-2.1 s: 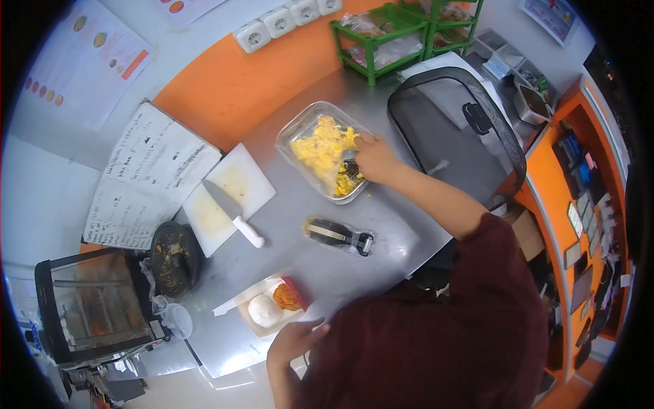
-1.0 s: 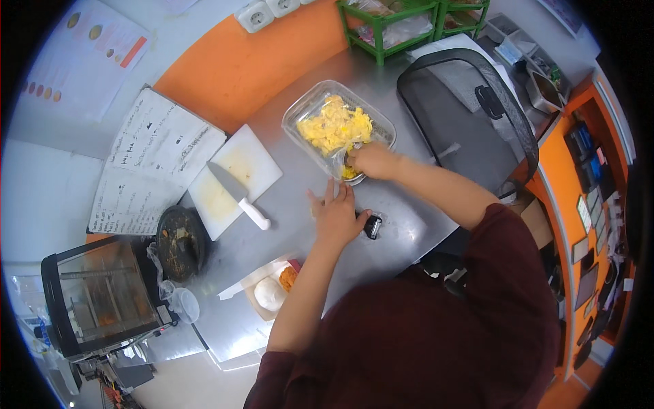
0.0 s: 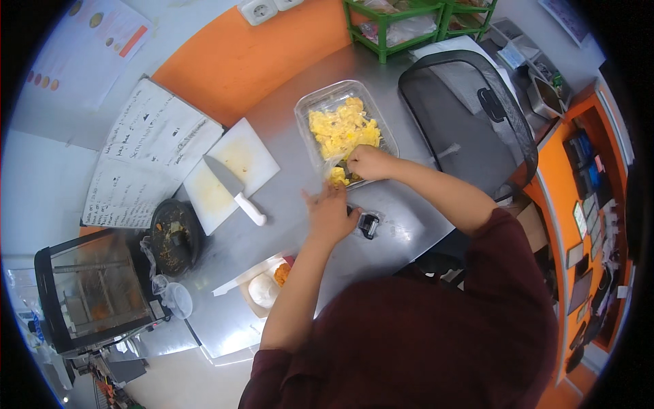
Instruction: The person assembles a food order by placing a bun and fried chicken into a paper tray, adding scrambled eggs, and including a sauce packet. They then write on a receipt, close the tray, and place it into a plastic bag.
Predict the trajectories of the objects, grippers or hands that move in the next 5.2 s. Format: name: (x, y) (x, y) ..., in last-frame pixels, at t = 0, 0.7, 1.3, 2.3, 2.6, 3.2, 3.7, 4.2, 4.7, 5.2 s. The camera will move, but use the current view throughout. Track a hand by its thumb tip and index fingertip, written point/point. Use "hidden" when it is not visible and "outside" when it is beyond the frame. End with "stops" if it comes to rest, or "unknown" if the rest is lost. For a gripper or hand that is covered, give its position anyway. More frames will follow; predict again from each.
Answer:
small dark serving scoop: (345, 166) (360, 159) (327, 269) (261, 286) (260, 285) (256, 288) (345, 179) (368, 155) (350, 163) (340, 159)
paper food tray with lid: (265, 285) (265, 285) (265, 285) (285, 284) stops
left hand: (358, 211)/(338, 187) (354, 196)/(327, 169) (253, 306)/(248, 304) (280, 306)/(266, 296) (284, 306)/(267, 298) (277, 307)/(263, 302) (271, 314)/(249, 315) (280, 308)/(254, 308) stops
right hand: (352, 167)/(356, 171) (374, 156)/(375, 162) (346, 257)/(344, 262) (287, 285)/(274, 282) (287, 287)/(272, 283) (282, 283)/(267, 283) (371, 185)/(359, 176) (381, 174)/(377, 161) (364, 176)/(357, 170) (357, 169)/(344, 161)

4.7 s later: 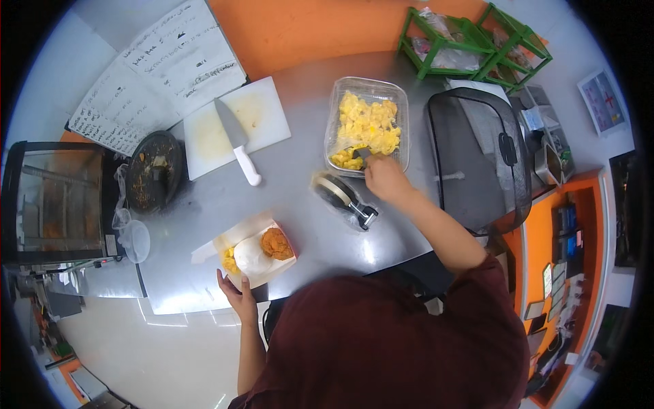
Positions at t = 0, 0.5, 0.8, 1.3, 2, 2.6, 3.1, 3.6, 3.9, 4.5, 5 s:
small dark serving scoop: (362, 153) (352, 147) (345, 157) (347, 159) (363, 158) (249, 264) (243, 264) (248, 265) (246, 256) (273, 268) (307, 172)
paper food tray with lid: (257, 252) (257, 253) (257, 253) (256, 254) (257, 253) (270, 246) stops
left hand: (245, 277)/(218, 270) (245, 277)/(218, 271) (245, 278)/(217, 272) (245, 278)/(216, 272) (244, 279)/(219, 270) (260, 281)/(239, 274) (261, 281)/(245, 274) (262, 281)/(245, 274) (257, 285)/(242, 276) (260, 285)/(242, 277) (263, 287)/(256, 281)
right hand: (371, 170)/(366, 163) (366, 162)/(355, 150) (363, 168)/(354, 163) (363, 155)/(358, 157) (387, 159)/(380, 158) (275, 273)/(260, 265) (274, 274)/(257, 266) (274, 269)/(261, 262) (275, 258)/(260, 251) (296, 262)/(286, 260) (344, 186)/(332, 179)

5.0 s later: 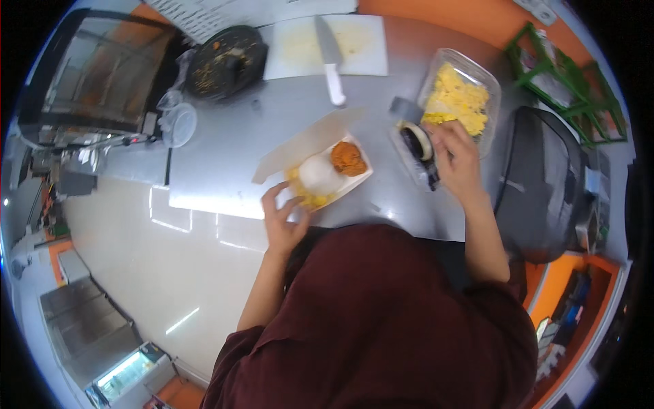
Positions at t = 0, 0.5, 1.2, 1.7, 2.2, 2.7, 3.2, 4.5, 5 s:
clear container of scrambled eggs: (460, 100) (460, 100) (460, 100) (460, 100) (460, 100) (460, 100) (460, 100) (463, 103) (469, 78)
small dark serving scoop: (407, 110) (455, 122) (450, 95) (446, 120) (450, 129) (455, 121) (306, 166) (467, 99) (467, 99)
left hand: (305, 208)/(301, 200) (301, 202)/(287, 184) (298, 205)/(279, 189) (298, 207)/(276, 189) (298, 205)/(276, 187) (301, 206)/(290, 189) (299, 205)/(284, 189) (287, 203)/(267, 181) (286, 204)/(263, 181)
right hand: (436, 140)/(428, 128) (461, 143)/(463, 133) (454, 120)/(457, 113) (461, 127)/(461, 129) (469, 130)/(468, 134) (475, 129)/(470, 129) (326, 188)/(320, 178) (453, 154)/(454, 140) (504, 115)/(514, 100)

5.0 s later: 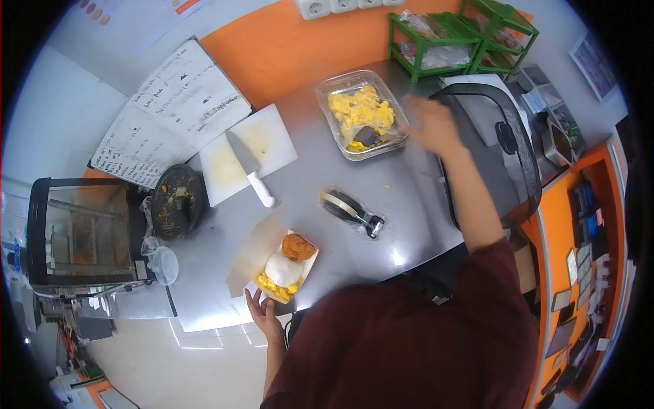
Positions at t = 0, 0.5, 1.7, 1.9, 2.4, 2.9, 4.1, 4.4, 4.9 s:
black mesh food cover: (487, 153) (480, 157) (372, 121) (369, 124) stops
small green sauce packet: hidden hidden hidden hidden (429, 34) (437, 36) (297, 245) (292, 260) (301, 261)
left hand: (271, 301)/(246, 290) (266, 298)/(250, 288) (272, 298)/(256, 288) (273, 300)/(257, 289) (267, 301)/(254, 294) (266, 301)/(256, 298) (273, 291)/(262, 281) (270, 294)/(259, 281) (314, 317)/(310, 307)
right hand: (410, 124)/(411, 103) (508, 139)/(519, 140) (370, 84)/(372, 49) (361, 94)/(370, 72) (424, 37)/(429, 31) (438, 34)/(441, 32) (299, 251)/(296, 239) (292, 266)/(291, 256) (423, 348)/(425, 345)

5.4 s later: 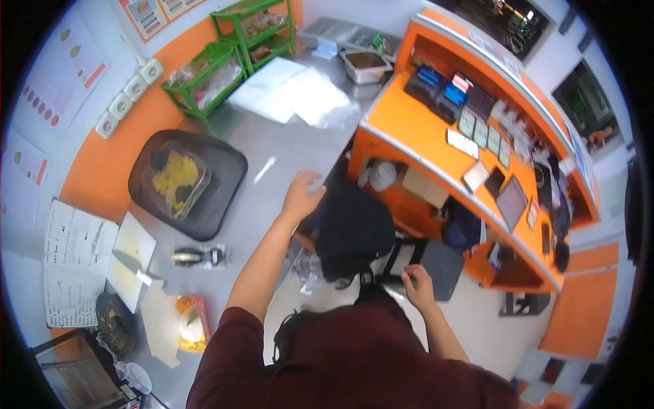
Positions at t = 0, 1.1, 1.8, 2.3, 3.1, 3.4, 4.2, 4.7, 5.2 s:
strip of red sauce packets: (262, 52) (261, 44) (282, 27) (286, 9) outside outside outside outside outside
left hand: (321, 188)/(318, 176) (312, 145)/(294, 149) (314, 144)/(296, 146) (313, 142)/(295, 144) (311, 140)/(293, 139) (303, 137)/(290, 132) (385, 102)/(367, 105) (385, 103)/(360, 100) (371, 86)/(367, 81)
right hand: (405, 274)/(406, 274) (251, 62)/(253, 60) (302, 30)/(304, 29) outside outside outside unknown

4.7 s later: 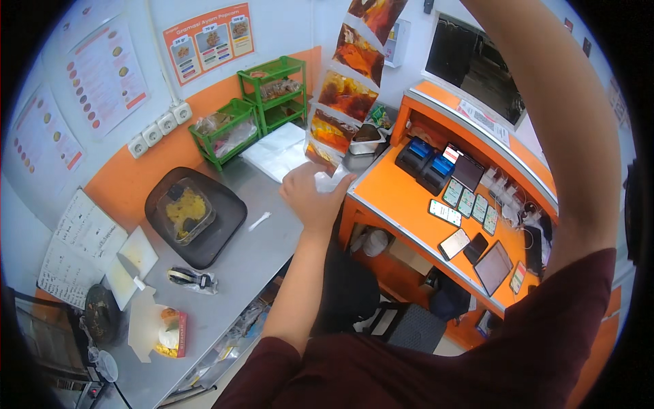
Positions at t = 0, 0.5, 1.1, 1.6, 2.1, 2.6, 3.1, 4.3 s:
strip of red sauce packets: (353, 77) (353, 78) (381, 88) (396, 97) (385, 96) (301, 116) (205, 187) (237, 267)
left hand: (347, 174)/(324, 171) (340, 159)/(336, 156) (327, 173)/(322, 170) (317, 183)/(315, 181) (329, 185)/(317, 171) (291, 211)/(264, 167) (158, 232)/(142, 202) (217, 322)/(205, 312)
right hand: outside outside (422, 1)/(434, 7) (442, 17)/(450, 19) (396, 3)/(396, 9) (275, 17)/(274, 27) (179, 96)/(181, 107) (237, 247)/(234, 243)

